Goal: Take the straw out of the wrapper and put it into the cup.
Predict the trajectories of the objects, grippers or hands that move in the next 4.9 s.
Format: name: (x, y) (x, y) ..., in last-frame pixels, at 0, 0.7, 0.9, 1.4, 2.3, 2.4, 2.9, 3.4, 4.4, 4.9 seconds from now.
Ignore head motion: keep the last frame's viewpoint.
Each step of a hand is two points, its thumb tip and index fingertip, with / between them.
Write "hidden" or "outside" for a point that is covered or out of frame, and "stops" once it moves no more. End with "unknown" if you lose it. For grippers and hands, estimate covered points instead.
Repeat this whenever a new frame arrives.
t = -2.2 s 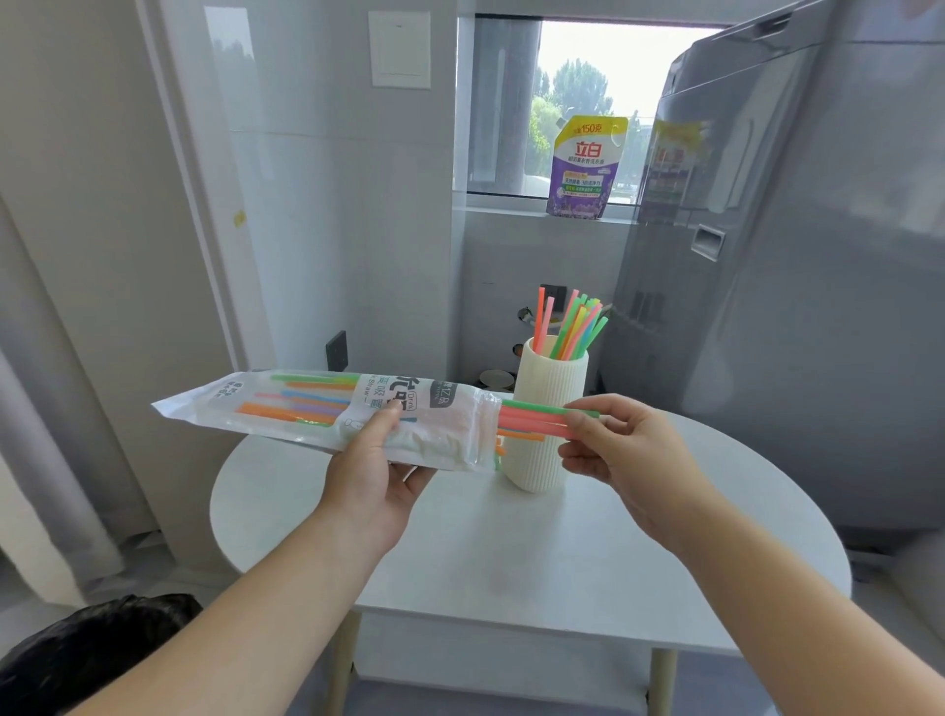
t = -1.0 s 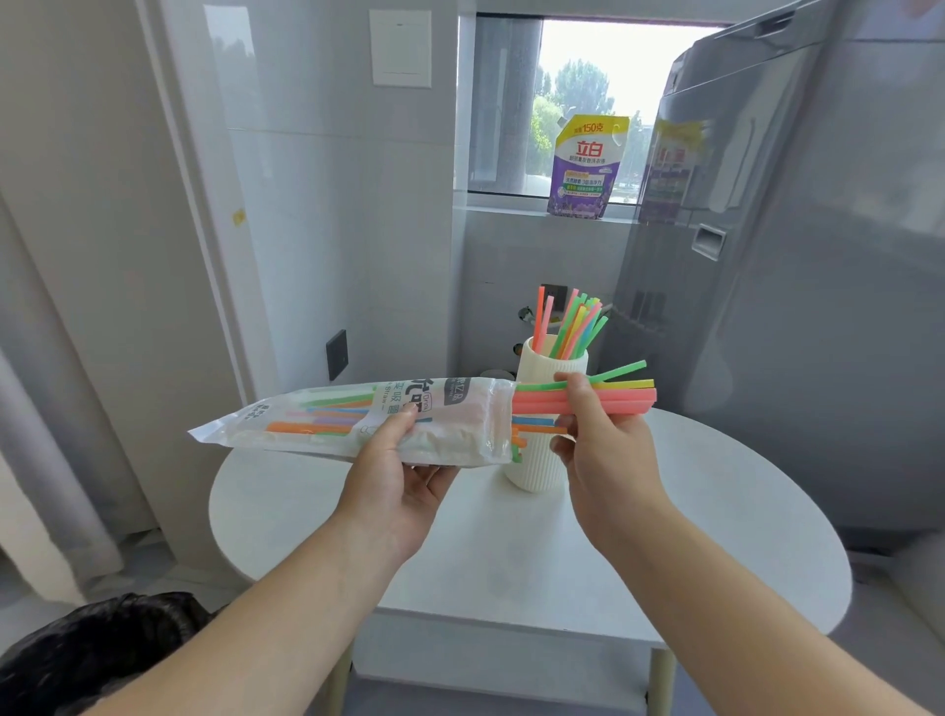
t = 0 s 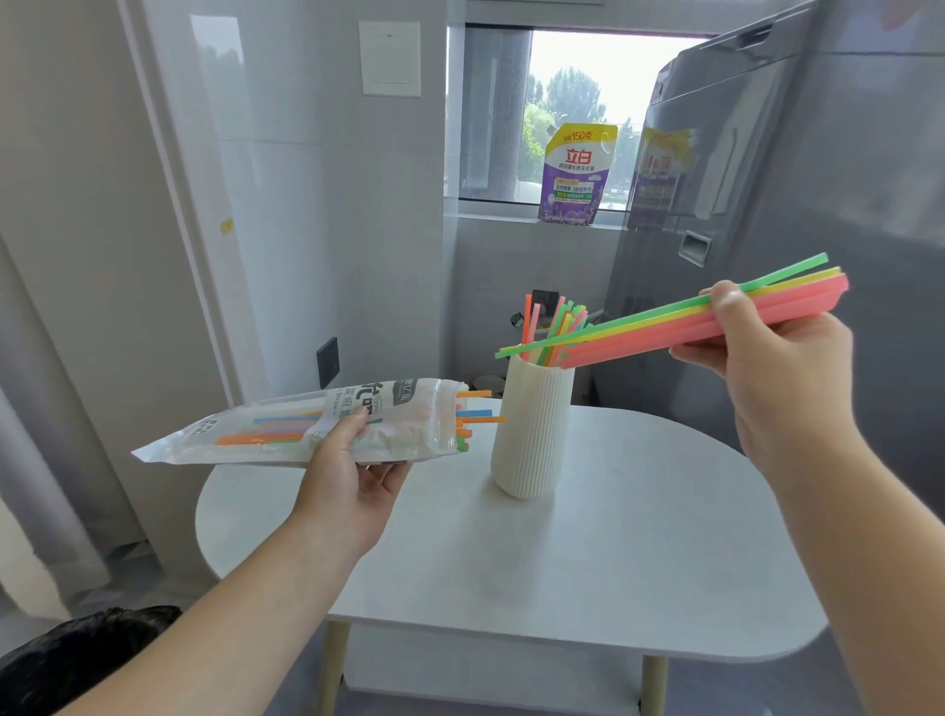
clear plastic straw bag: (307, 427) (327, 427) (329, 426) (333, 427) (340, 426) (341, 426) (341, 407) (339, 395) (337, 426) (341, 425)
bunch of pink, green and yellow straws: (672, 322) (620, 288) (640, 269) (593, 289) (546, 351) (546, 351) hidden hidden hidden hidden
bunch of orange, blue and green straws: (376, 418) (393, 423) (397, 421) (401, 420) (407, 424) (408, 424) (414, 414) (426, 417) (484, 427) (510, 422)
left hand: (379, 405)/(373, 395) (392, 408)/(389, 395) (393, 407)/(391, 393) (397, 409)/(395, 396) (403, 411)/(400, 400) (403, 411)/(401, 399) (408, 402)/(406, 383) (414, 403)/(410, 384) (406, 413)/(403, 400) (407, 412)/(408, 398)
right hand: (720, 284)/(710, 299) (640, 240)/(636, 273) (661, 217)/(662, 247) (607, 228)/(614, 245) (537, 292)/(562, 244) (544, 294)/(551, 263) (548, 413)/(521, 439) (521, 459)/(515, 458) (536, 413)/(525, 409) (550, 414)/(545, 408)

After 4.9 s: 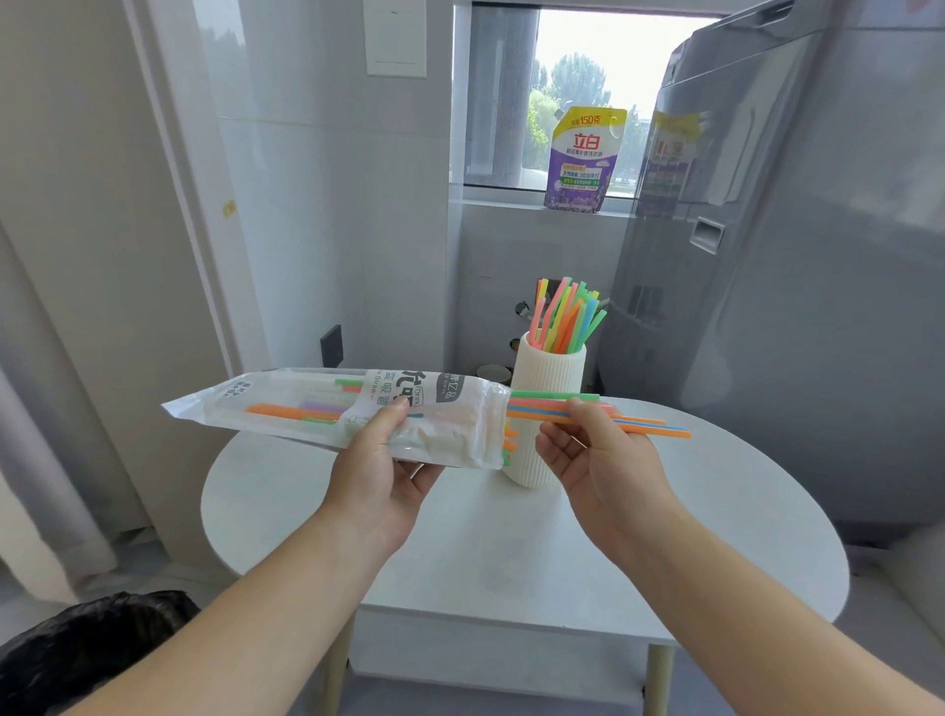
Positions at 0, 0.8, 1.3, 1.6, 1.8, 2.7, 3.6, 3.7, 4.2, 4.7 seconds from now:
clear plastic straw bag: (349, 412) (337, 414) (331, 416) (342, 413) (340, 414) (348, 412) (353, 411) (352, 411) (358, 392) (354, 384)
bunch of orange, blue and green straws: (520, 410) (612, 370) (727, 285) (736, 256) (731, 248) (587, 280) (557, 331) (557, 331) hidden hidden
bunch of yellow and purple straws: hidden hidden hidden hidden hidden hidden hidden hidden (416, 419) (447, 427)
bunch of purple and orange straws: hidden hidden hidden hidden hidden hidden hidden hidden (386, 414) (410, 427)
left hand: (416, 399)/(416, 385) (407, 395)/(407, 383) (397, 398)/(394, 388) (408, 400)/(407, 388) (408, 398)/(407, 388) (413, 399)/(410, 387) (415, 399)/(412, 387) (414, 398)/(411, 386) (427, 396)/(426, 381) (427, 399)/(423, 381)
right hand: (562, 402)/(556, 396) (604, 348)/(595, 359) (767, 234)/(761, 255) (752, 209)/(750, 229) (744, 200)/(745, 224) (578, 243)/(592, 257) (571, 266)/(562, 250) (575, 265)/(563, 253) (560, 425)/(521, 453) (524, 469)/(509, 485)

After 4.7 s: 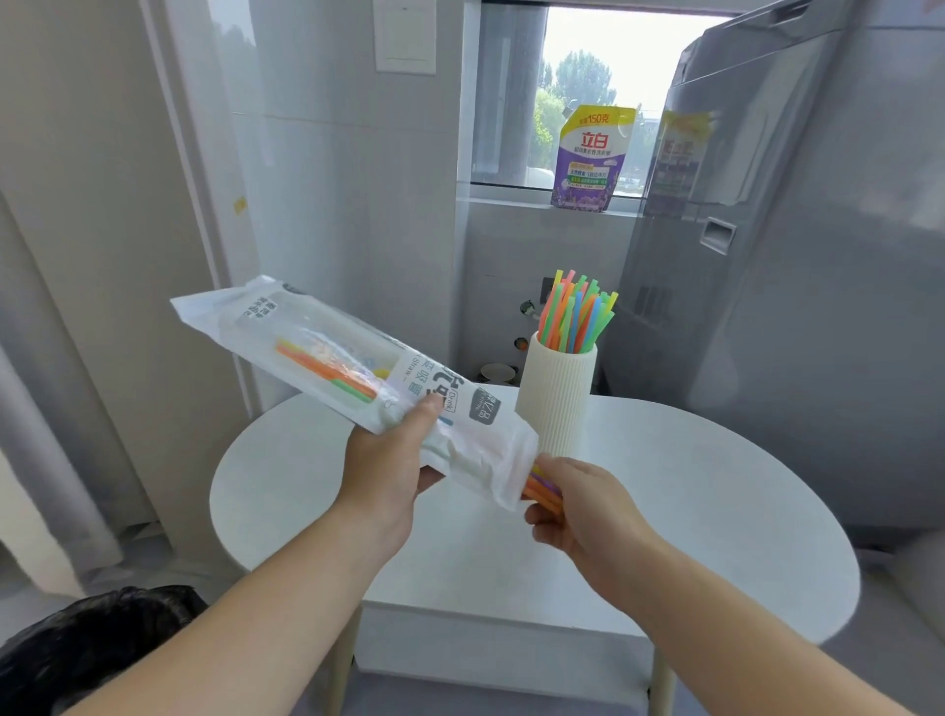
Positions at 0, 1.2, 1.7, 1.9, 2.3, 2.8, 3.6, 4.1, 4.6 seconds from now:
clear plastic straw bag: (366, 381) (356, 409) (362, 416) (358, 415) (350, 416) (365, 413) (366, 411) stops
bunch of yellow and purple straws: (458, 425) (485, 424) (522, 402) (545, 383) (672, 286) (621, 303) (569, 336) (577, 336) (577, 336)
bunch of purple and orange straws: (421, 425) (445, 437) (461, 433) (455, 426) (443, 426) (458, 431) (465, 432) stops
left hand: (439, 397)/(435, 379) (423, 404)/(418, 390) (431, 405)/(428, 395) (429, 402)/(427, 394) (423, 403)/(417, 395) (431, 404)/(427, 393) (431, 403)/(425, 390) stops
right hand: (535, 469)/(520, 484) (562, 440)/(556, 441) (606, 392)/(591, 392) (630, 361)/(615, 358) (751, 253)/(739, 259) (666, 251)/(663, 253) (573, 273)/(567, 270) (610, 334)/(599, 372) (553, 439)/(545, 446)

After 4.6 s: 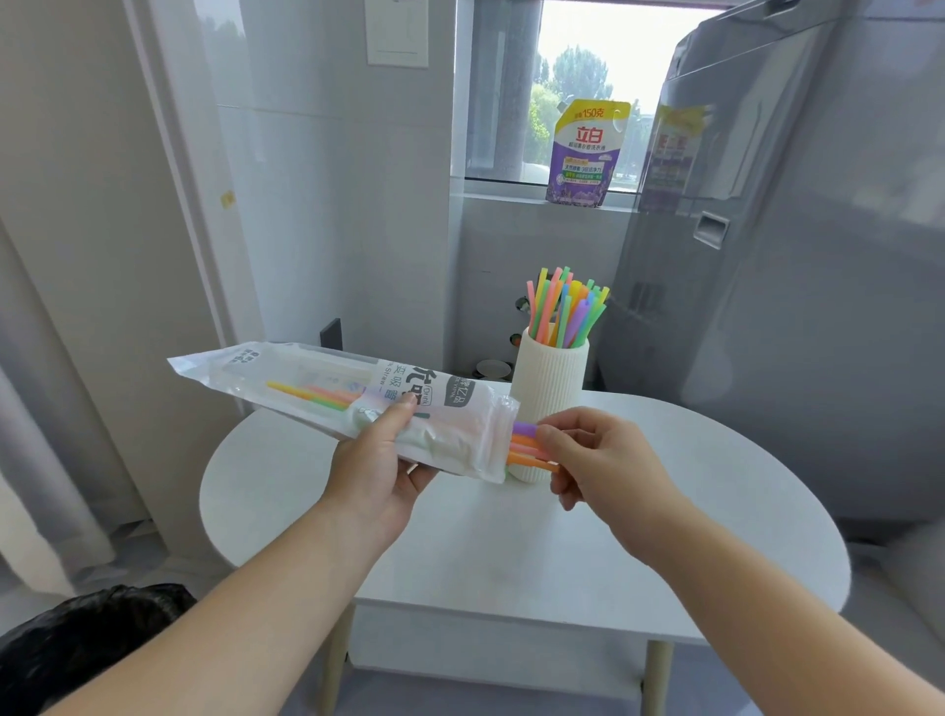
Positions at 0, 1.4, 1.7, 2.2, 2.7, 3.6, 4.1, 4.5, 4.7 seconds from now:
bunch of purple and orange straws: (461, 431) (503, 404) (518, 403) (544, 389) (552, 388) (730, 261) (720, 226) (677, 233) (690, 221)
bunch of yellow and pink straws: hidden hidden hidden (430, 417) (433, 419) (405, 421) (412, 421) stops
left hand: (420, 395)/(414, 382) (431, 400)/(429, 392) (438, 399)/(438, 390) (429, 395)/(430, 389) (434, 397)/(434, 391) (414, 400)/(410, 394) (419, 402)/(417, 391) stops
right hand: (544, 434)/(536, 442) (562, 386)/(551, 385) (552, 391)/(541, 387) (588, 371)/(571, 373) (595, 367)/(572, 365) (766, 218)/(744, 231) (740, 181)/(724, 188) (682, 199)/(667, 197) (699, 179)/(689, 178)

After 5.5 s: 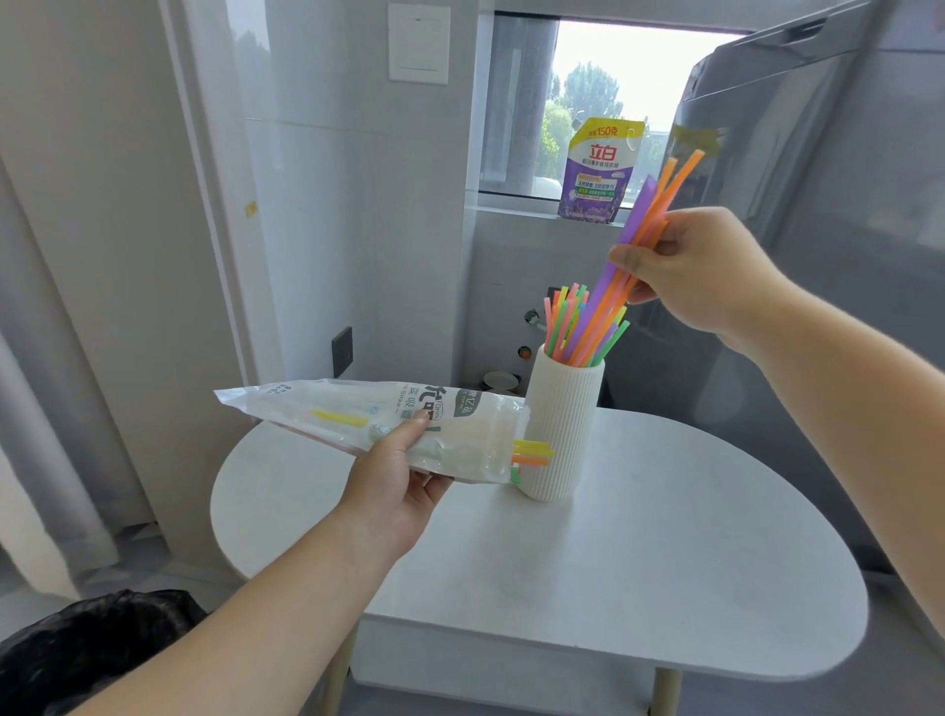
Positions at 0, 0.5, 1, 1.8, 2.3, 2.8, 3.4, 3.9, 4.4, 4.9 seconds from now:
clear plastic straw bag: (378, 424) (379, 424) (380, 423) (384, 422) (383, 414) (383, 368) (359, 406) (380, 423) (394, 431) (384, 428)
bunch of purple and orange straws: (620, 278) (589, 321) (582, 333) (574, 355) stops
bunch of yellow and pink straws: (431, 434) (433, 434) (435, 435) (437, 436) (440, 434) (452, 433) (484, 439) (528, 437) (554, 434) (614, 405)
bunch of green and red straws: hidden hidden hidden hidden (422, 454) (424, 432) (413, 447) (430, 462) (447, 469) (435, 451)
left hand: (440, 414)/(434, 401) (440, 415)/(435, 403) (442, 416)/(437, 402) (444, 414)/(440, 402) (446, 410)/(445, 398) (462, 408)/(462, 388) (423, 409)/(421, 394) (445, 420)/(440, 406) (460, 425)/(457, 414) (450, 419)/(451, 414)
right hand: (617, 247)/(612, 254) (577, 284)/(587, 310) (581, 290)/(613, 199) (580, 308)/(579, 284) (596, 381)/(588, 365) (543, 483)/(516, 492) (567, 467)/(559, 465) (605, 415)/(607, 423) (588, 415)/(568, 419) (640, 383)/(623, 392)

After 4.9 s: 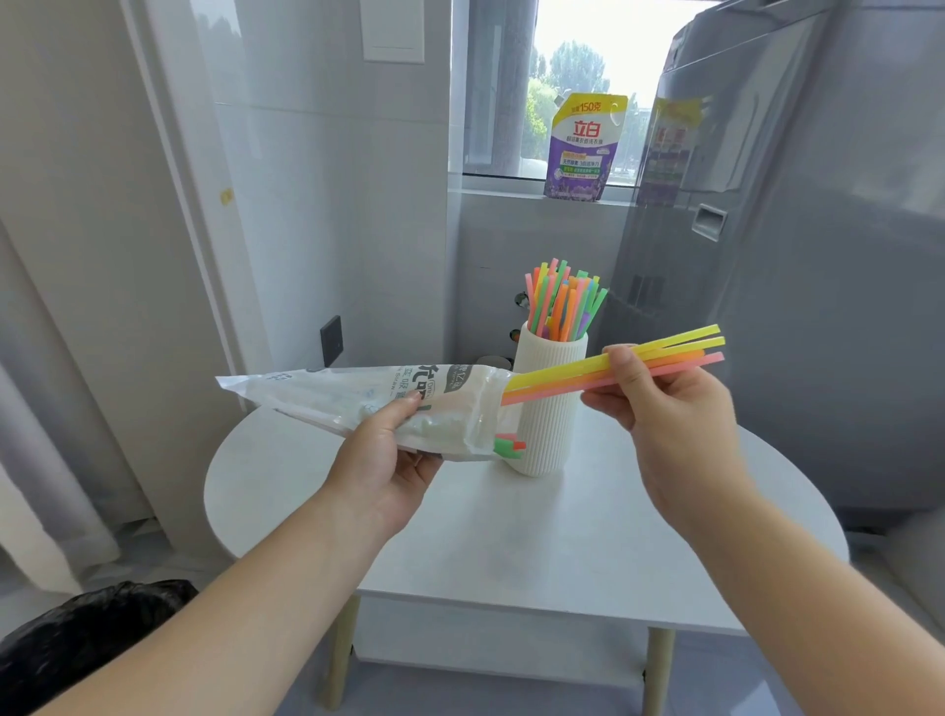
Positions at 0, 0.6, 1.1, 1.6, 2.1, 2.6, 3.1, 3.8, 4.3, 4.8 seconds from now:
clear plastic straw bag: (369, 407) (346, 404) (359, 405) (364, 405) (366, 403) (367, 402) (370, 405) (374, 405) (375, 394) (384, 346)
bunch of yellow and pink straws: (594, 373) (708, 282) (669, 237) (641, 212) (636, 213) (634, 223) (577, 280) (555, 324) stops
bunch of green and red straws: (421, 428) (397, 421) (410, 427) (414, 428) (419, 429) (422, 428) (425, 430) (429, 433) (431, 430) (424, 417)
left hand: (434, 396)/(435, 391) (408, 392)/(407, 383) (420, 392)/(416, 381) (421, 393)/(418, 381) (424, 395)/(420, 382) (425, 396)/(424, 382) (428, 399)/(428, 384) (433, 401)/(435, 387) (434, 392)/(439, 379) (471, 405)/(471, 378)
right hand: (618, 350)/(602, 361) (754, 244)/(742, 260) (686, 188)/(681, 202) (651, 150)/(647, 152) (643, 152)/(639, 154) (640, 164)/(637, 168) (563, 244)/(585, 265) (552, 285)/(541, 268) (569, 355)/(562, 361) (558, 446)/(506, 458)

